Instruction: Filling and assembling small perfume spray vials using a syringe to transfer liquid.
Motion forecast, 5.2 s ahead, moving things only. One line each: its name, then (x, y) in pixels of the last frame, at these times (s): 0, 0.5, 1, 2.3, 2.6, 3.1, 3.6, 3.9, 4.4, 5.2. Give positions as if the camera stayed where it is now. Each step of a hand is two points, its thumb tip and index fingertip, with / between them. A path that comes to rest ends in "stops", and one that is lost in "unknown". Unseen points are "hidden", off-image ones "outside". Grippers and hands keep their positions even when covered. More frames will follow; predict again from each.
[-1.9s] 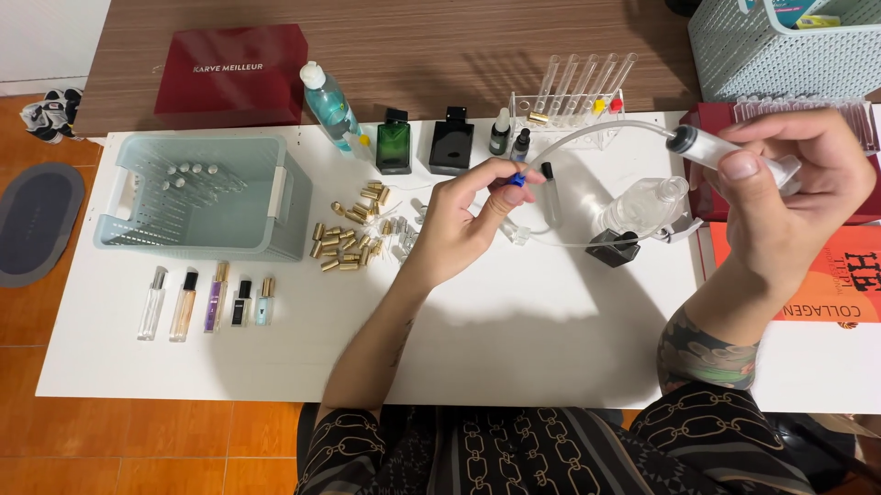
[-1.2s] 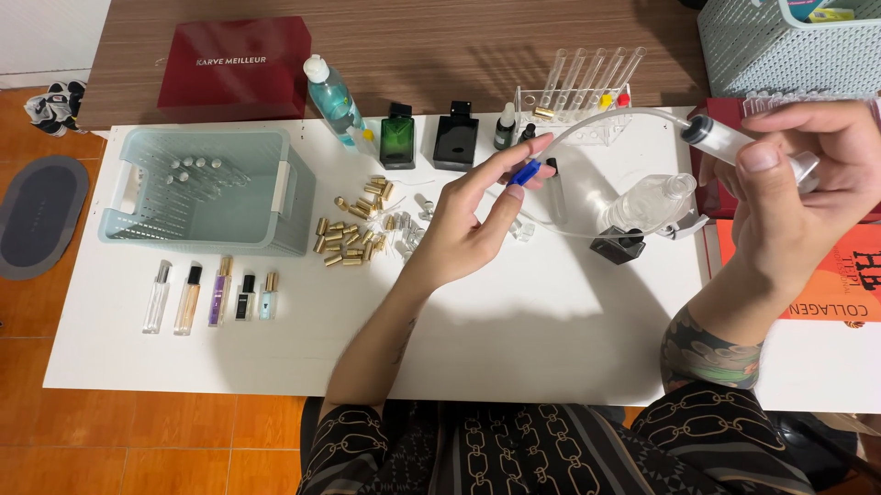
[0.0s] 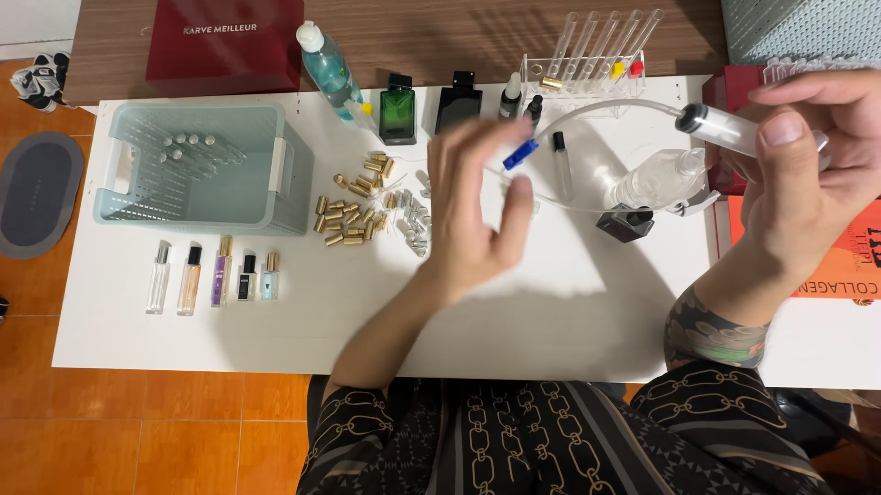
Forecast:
clear plastic syringe: (743, 133) (640, 172) (569, 182) (531, 216) (525, 214) (526, 214) (532, 212) (530, 211) (529, 212) (573, 206)
clear tube with blue clamp: (520, 153) (491, 180) (446, 170) (457, 125) (458, 128) (458, 125) (463, 125) (460, 124) (466, 125) (472, 134)
left hand: (518, 178)/(527, 127) (595, 195)/(616, 152) (530, 164)/(563, 171) (476, 152)/(509, 183) (472, 147)/(507, 177) (471, 143)/(506, 174) (477, 144)/(511, 175) (482, 145)/(513, 176) (482, 144)/(515, 175) (512, 147)/(560, 160)
right hand: (785, 116)/(780, 114) (662, 151)/(668, 131) (589, 197)/(597, 208) (551, 261)/(552, 268) (551, 268)/(554, 273) (554, 271)/(556, 278) (559, 270)/(558, 284) (564, 270)/(556, 289) (568, 269)/(556, 290) (634, 267)/(612, 290)

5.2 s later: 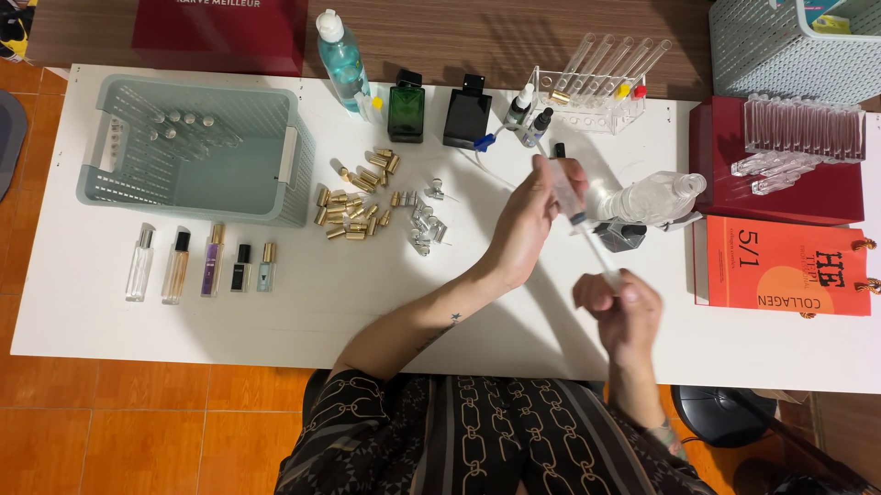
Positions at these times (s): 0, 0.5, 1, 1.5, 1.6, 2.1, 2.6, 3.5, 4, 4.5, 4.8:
clear plastic syringe: (581, 224) (647, 243) (744, 203) (733, 199) (737, 201) (740, 233) (750, 245) (744, 214) (742, 212) (707, 201) (703, 205)
clear tube with blue clamp: (485, 142) (497, 187) (543, 240) (572, 234) (575, 238) (581, 261) (582, 268) (577, 264) (574, 261) (552, 254) (549, 254)
left hand: (529, 160)/(573, 178) (592, 208)/(624, 204) (601, 253)/(613, 226) (601, 225)/(598, 220) (601, 227)/(599, 226) (603, 252)/(595, 249) (607, 260)/(599, 255) (608, 258)/(601, 256) (604, 253)/(598, 253) (596, 244)/(589, 246) (594, 243)/(587, 245)
right hand: (634, 287)/(607, 307) (668, 283)/(678, 230) (807, 222)/(736, 204) (794, 194)/(717, 204) (795, 192)/(715, 210) (773, 221)/(705, 245) (778, 229)/(708, 246) (766, 193)/(714, 232) (760, 194)/(711, 232) (851, 201)/(724, 249) (836, 186)/(726, 242)

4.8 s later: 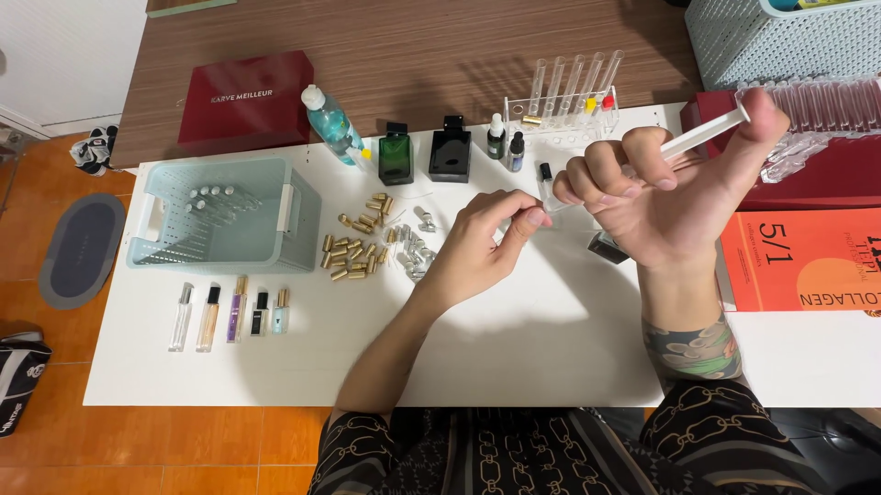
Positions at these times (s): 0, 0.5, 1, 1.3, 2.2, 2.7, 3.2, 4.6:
clear plastic syringe: (647, 159) (646, 162) (651, 167) (654, 167) (664, 173) (663, 188) (527, 232) (555, 220)
clear tube with blue clamp: (504, 231) (505, 235) (507, 241) (508, 242) (511, 247) (482, 265) (467, 233) (494, 207)
left hand: (541, 213)/(541, 218) (543, 221)/(544, 224) (547, 229)/(549, 239) (547, 233)/(551, 242) (548, 243)/(553, 263) (484, 219)/(499, 232) (358, 183)/(383, 190) (481, 193)/(491, 193)
right hand: (778, 111)/(676, 190) (770, 105)/(675, 182) (776, 109)/(679, 190) (781, 106)/(682, 190) (794, 106)/(690, 190) (711, 224)/(631, 204) (491, 257)/(483, 233) (495, 230)/(501, 229)

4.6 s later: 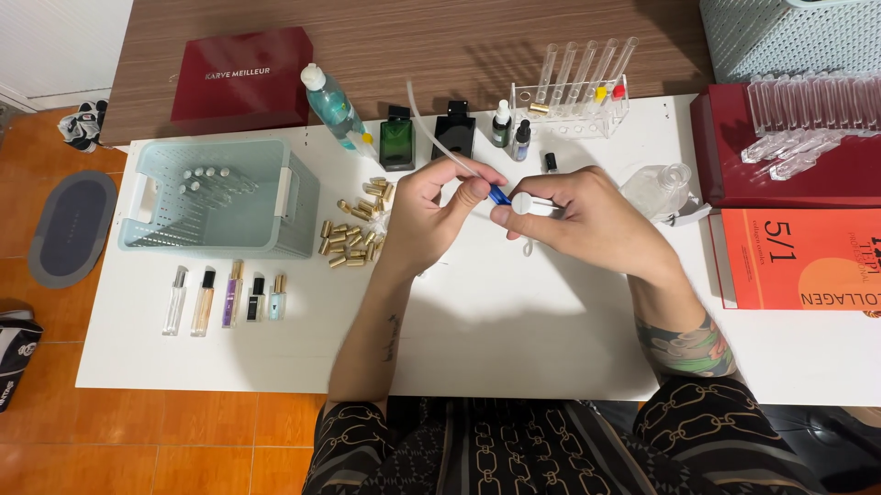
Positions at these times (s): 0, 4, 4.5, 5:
clear plastic syringe: (562, 210) hidden hidden (798, 141)
clear tube with blue clamp: (498, 195) (482, 250) stops
left hand: (486, 181)/(496, 180) (608, 298)/(620, 278) (475, 231)/(477, 215) (483, 234)/(489, 223)

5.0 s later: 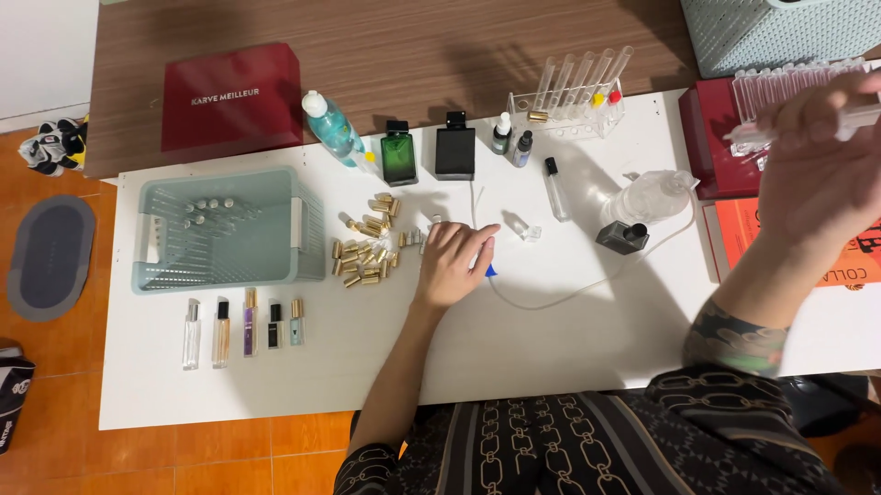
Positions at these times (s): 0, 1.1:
clear plastic syringe: (812, 125) (789, 153)
right hand: outside/(860, 127) outside/(798, 197)

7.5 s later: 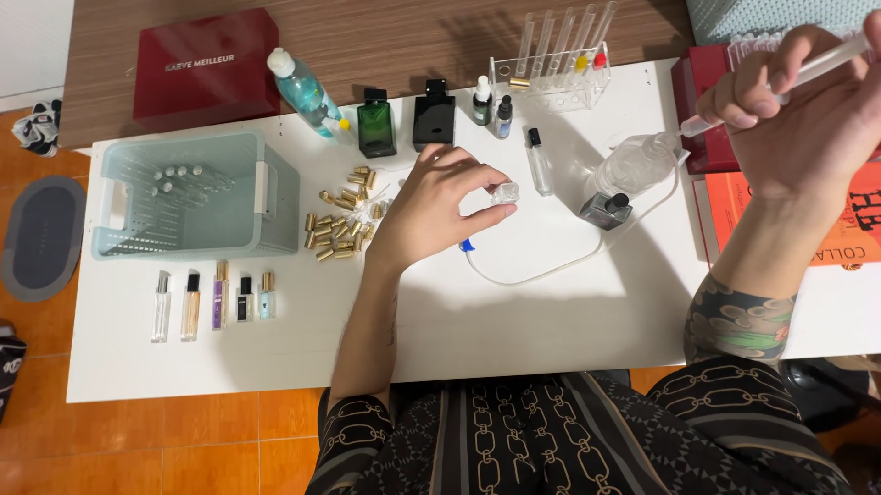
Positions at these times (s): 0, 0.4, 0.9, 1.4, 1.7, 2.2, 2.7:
clear plastic syringe: (771, 89) (760, 87) (764, 83) (743, 88) (733, 94) (756, 70) (698, 100)
small clear glass vial: (502, 193) (504, 197) (513, 198) (513, 198) (512, 197) (513, 194) (521, 191)
left hand: (510, 212)/(502, 188) (509, 217)/(503, 195) (519, 215)/(510, 192) (517, 217)/(511, 195) (517, 217)/(509, 193) (520, 212)/(511, 190) (528, 210)/(516, 187)
right hand: outside (866, 36)/(778, 121) (858, 30)/(777, 114) (804, 32)/(768, 105) (788, 41)/(775, 101) (816, 32)/(774, 86) (755, 68)/(725, 91)

